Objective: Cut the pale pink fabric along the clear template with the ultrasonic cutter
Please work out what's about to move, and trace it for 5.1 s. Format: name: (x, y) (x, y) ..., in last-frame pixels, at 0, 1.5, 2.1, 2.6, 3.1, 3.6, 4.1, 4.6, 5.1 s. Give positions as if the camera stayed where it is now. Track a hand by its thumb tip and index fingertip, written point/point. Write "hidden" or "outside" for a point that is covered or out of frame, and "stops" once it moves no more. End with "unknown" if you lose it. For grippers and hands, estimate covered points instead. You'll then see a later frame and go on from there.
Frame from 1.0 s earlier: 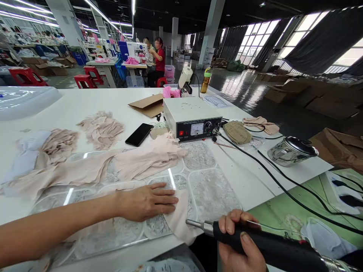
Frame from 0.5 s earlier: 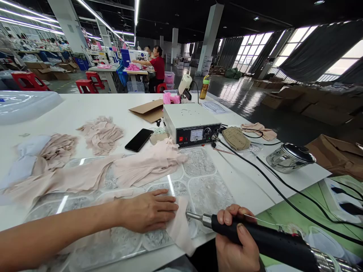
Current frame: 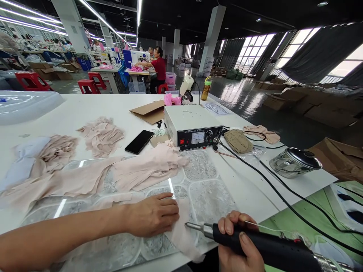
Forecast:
black handheld ultrasonic cutter: (267, 247) (248, 217) (246, 215) (249, 215) (248, 213) (245, 211) (243, 210) (241, 208) (253, 222)
left hand: (173, 229)/(179, 222) (168, 227)/(175, 222) (170, 224)/(179, 217) (170, 224)/(178, 218) (170, 224)/(176, 219) (168, 226)/(174, 220) (168, 226)/(176, 220) (168, 225)/(176, 219) (167, 225)/(188, 207)
right hand: (244, 230)/(243, 223) (230, 206)/(228, 199) (230, 205)/(226, 199) (235, 206)/(232, 200) (236, 203)/(235, 199) (232, 201)/(232, 198) (230, 202)/(231, 201) (225, 198)/(227, 198) (239, 211)/(237, 209)

